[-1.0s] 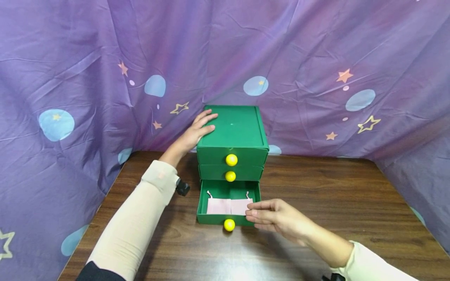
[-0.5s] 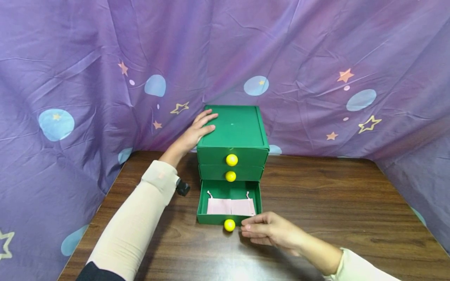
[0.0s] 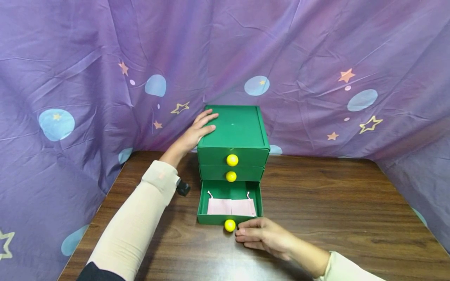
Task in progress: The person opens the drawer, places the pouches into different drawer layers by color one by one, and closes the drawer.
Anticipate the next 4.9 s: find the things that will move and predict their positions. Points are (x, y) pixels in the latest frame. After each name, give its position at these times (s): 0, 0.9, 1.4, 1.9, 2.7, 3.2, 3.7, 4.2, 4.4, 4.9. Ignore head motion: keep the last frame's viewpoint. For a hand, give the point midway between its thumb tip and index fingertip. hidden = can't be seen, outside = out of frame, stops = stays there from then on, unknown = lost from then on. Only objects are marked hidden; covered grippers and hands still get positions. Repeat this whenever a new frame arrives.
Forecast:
green drawer with yellow knob: (230, 217) (230, 217) (230, 216) (230, 214) (230, 209) (230, 207) (230, 204) (230, 201) (230, 200) (230, 194)
right hand: (245, 227) (235, 224) (234, 223) (234, 221) (233, 217) (234, 214) (234, 211) (234, 208) (234, 207) (234, 201)

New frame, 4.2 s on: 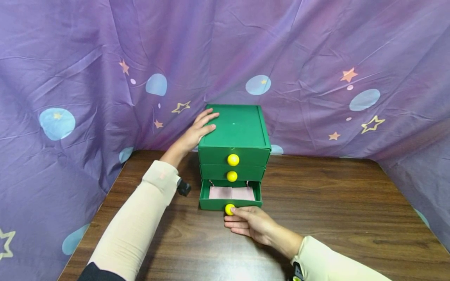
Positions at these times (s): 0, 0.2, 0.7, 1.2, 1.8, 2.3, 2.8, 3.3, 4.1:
green drawer with yellow knob: (231, 201) (231, 200) (231, 194) (231, 188) stops
right hand: (235, 208) (235, 207) (235, 201) (236, 194) (236, 190) (237, 190) (250, 197) (275, 182) (286, 159)

